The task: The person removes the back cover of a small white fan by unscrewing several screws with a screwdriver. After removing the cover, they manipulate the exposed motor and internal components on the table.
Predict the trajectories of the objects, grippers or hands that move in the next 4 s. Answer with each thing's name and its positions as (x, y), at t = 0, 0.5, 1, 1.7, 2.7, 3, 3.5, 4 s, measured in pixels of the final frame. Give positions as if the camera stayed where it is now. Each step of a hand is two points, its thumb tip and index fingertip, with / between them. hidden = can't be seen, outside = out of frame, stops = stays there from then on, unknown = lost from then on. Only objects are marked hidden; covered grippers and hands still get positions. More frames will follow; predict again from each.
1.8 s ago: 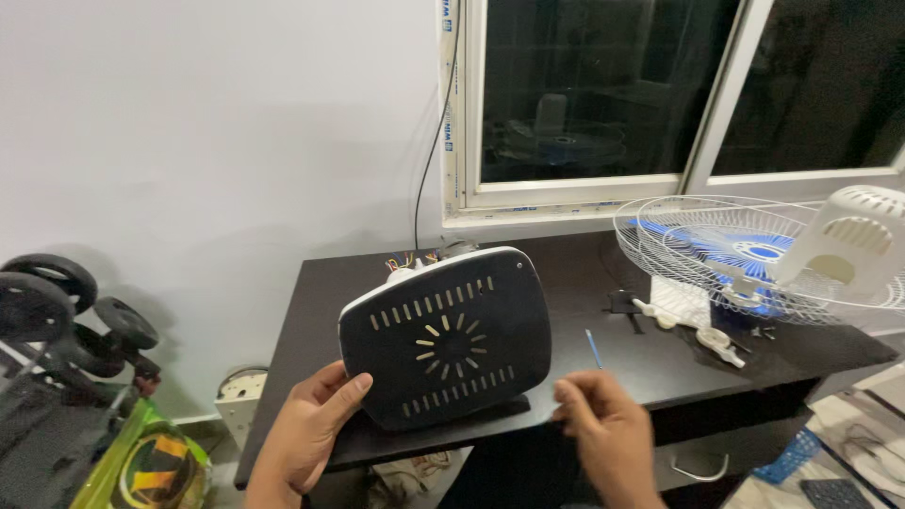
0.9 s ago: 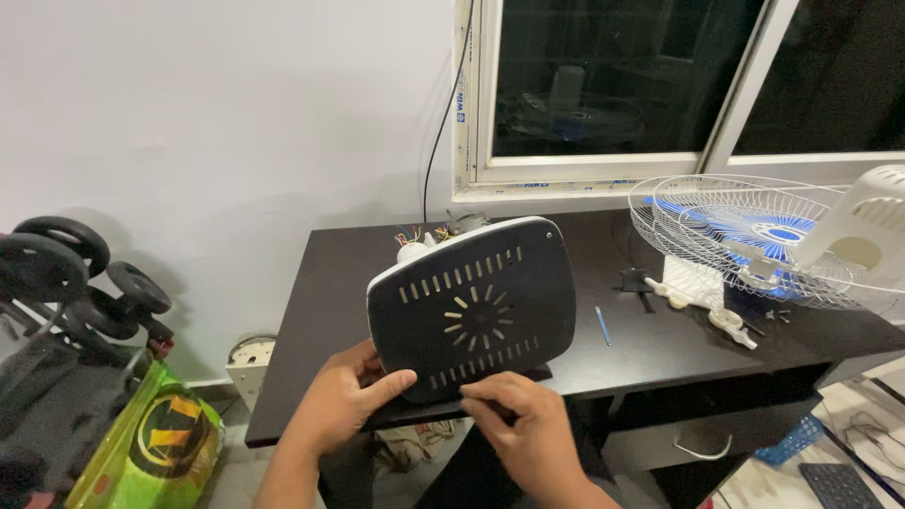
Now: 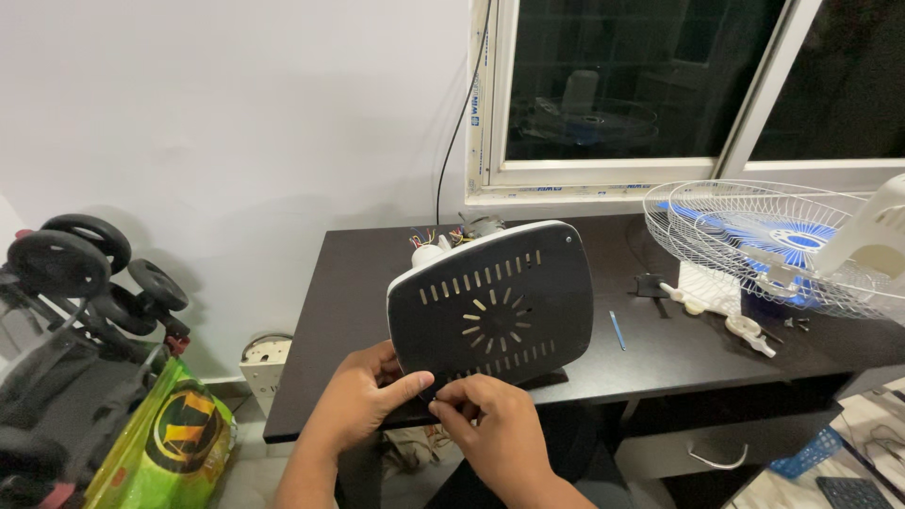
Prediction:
small metal screw: (434, 399) (430, 399) (439, 405) (443, 409) (445, 406) (443, 406) (445, 403) (451, 406)
left hand: (430, 375)/(423, 357) (428, 376)/(422, 354) (429, 377)/(425, 352) (432, 388)/(425, 349) (432, 394)/(427, 355) stops

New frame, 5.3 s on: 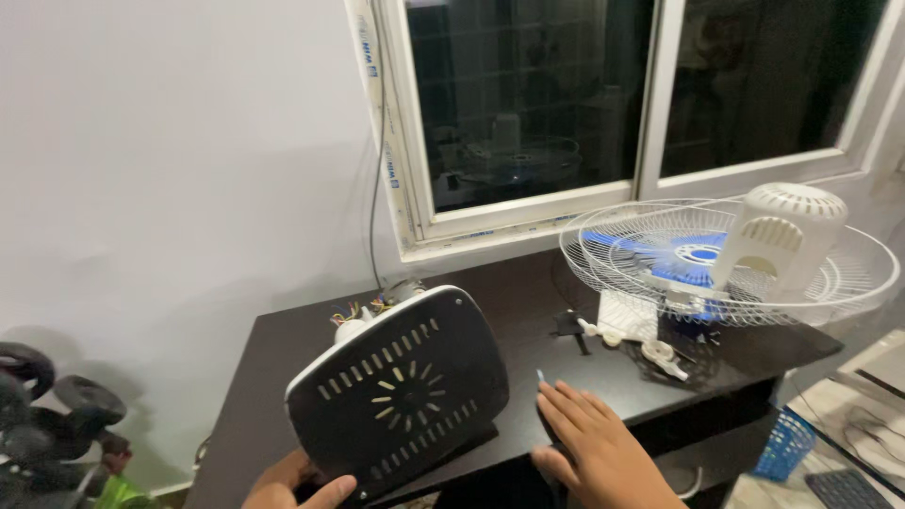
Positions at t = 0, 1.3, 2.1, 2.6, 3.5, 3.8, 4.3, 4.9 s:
white fan base with black vented cover: (400, 392) (425, 379) stops
small blue screwdriver: (542, 379) (511, 454) (415, 507) (407, 507) (408, 498) (406, 501) (397, 493) (412, 497)
left hand: (346, 477)/(339, 430) (393, 468)/(385, 451) (387, 484)/(385, 458) (386, 485)/(385, 459) (387, 472)/(385, 464) (386, 472)/(387, 459) (387, 471)/(386, 457) (388, 473)/(383, 465)
right hand: (542, 455)/(546, 400) (518, 478)/(525, 459) outside outside outside/(426, 494) outside/(419, 483) outside/(420, 502) (440, 496)/(425, 503)

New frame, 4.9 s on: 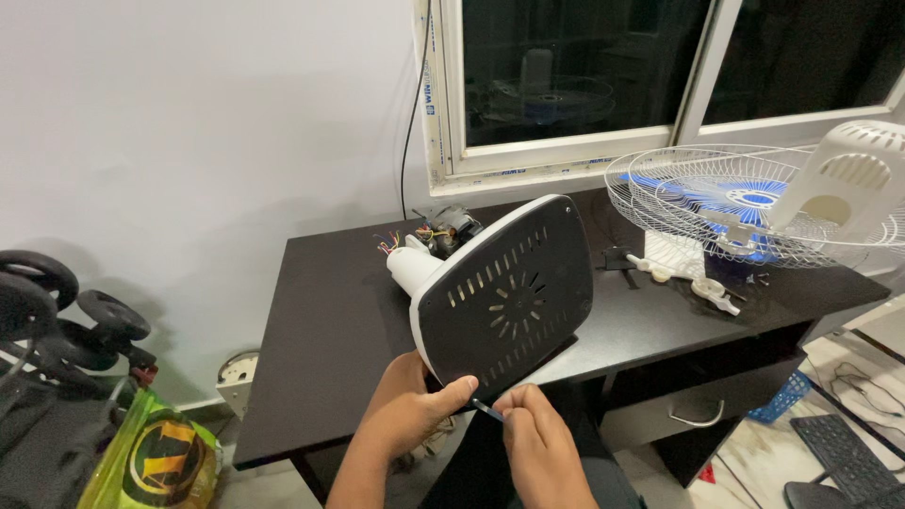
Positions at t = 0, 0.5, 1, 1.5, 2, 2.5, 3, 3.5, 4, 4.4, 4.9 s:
right hand: (513, 411)/(496, 417) (501, 423)/(500, 405) (503, 405)/(513, 417) (490, 420)/(502, 404) (492, 423)/(499, 417) (489, 421)/(498, 415) (495, 399)/(493, 406) (492, 413)/(494, 414) (496, 395)/(496, 411) (488, 414)/(501, 395) (492, 416)/(498, 411)

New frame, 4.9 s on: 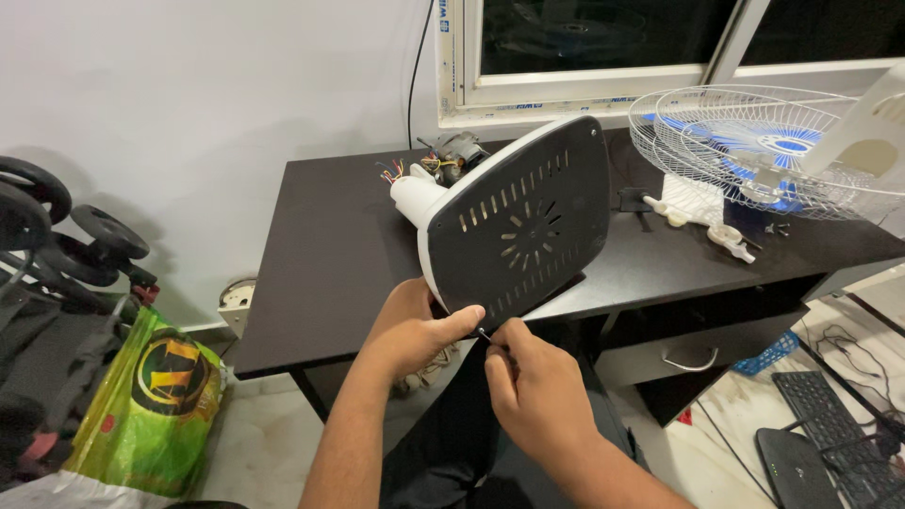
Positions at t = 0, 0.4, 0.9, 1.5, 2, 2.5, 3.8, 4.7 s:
right hand: (494, 353)/(500, 349) (494, 344)/(497, 331) (490, 341)/(491, 330) (492, 353)/(496, 335) (486, 349)/(499, 340) (496, 340)/(520, 353) (492, 331)/(506, 357) (481, 350)/(493, 332)

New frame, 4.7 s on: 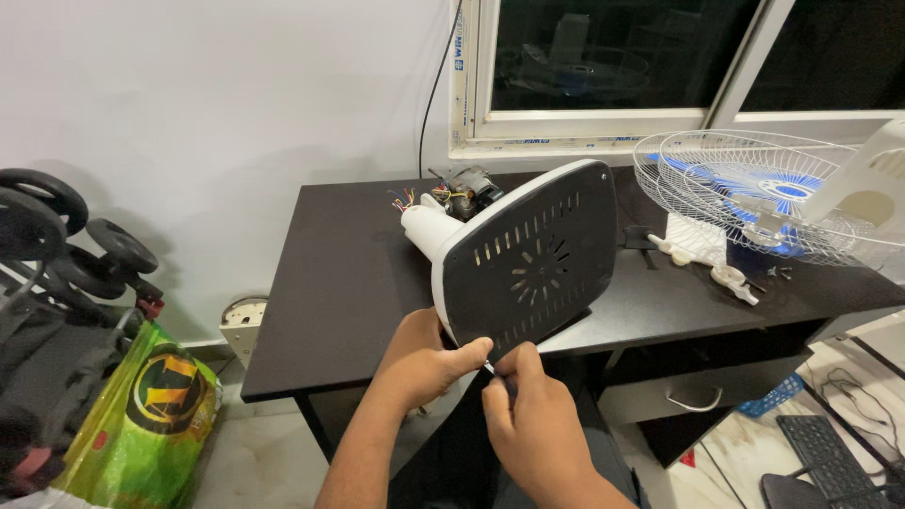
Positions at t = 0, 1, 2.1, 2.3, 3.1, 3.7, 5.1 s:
right hand: (491, 386)/(503, 368) (496, 381)/(505, 374) (499, 377)/(506, 377) (496, 375)/(506, 372) (501, 366)/(502, 374) (511, 371)/(504, 383) (511, 379)/(513, 380)

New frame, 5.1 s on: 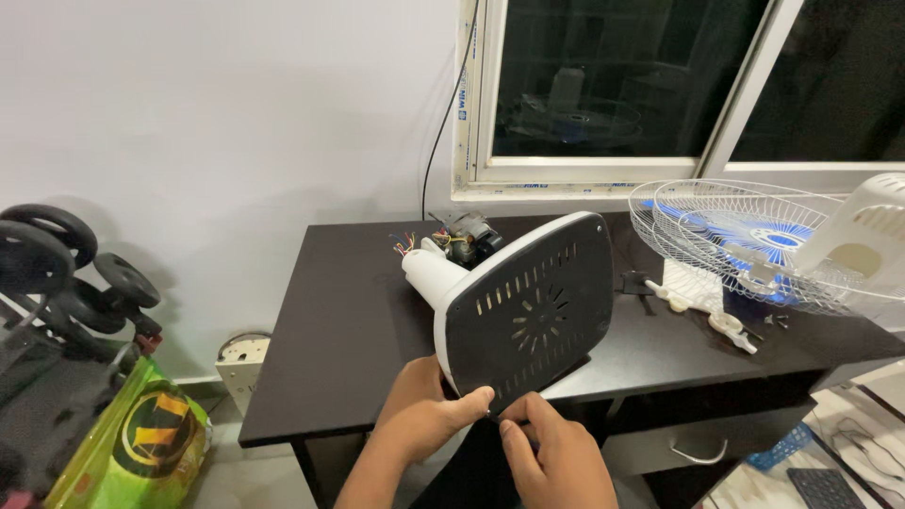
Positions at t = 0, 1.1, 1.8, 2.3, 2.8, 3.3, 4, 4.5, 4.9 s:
small blue screwdriver: (498, 418) hidden (504, 430) (496, 423) (497, 422) (495, 421) (496, 417) (497, 416) (566, 404)

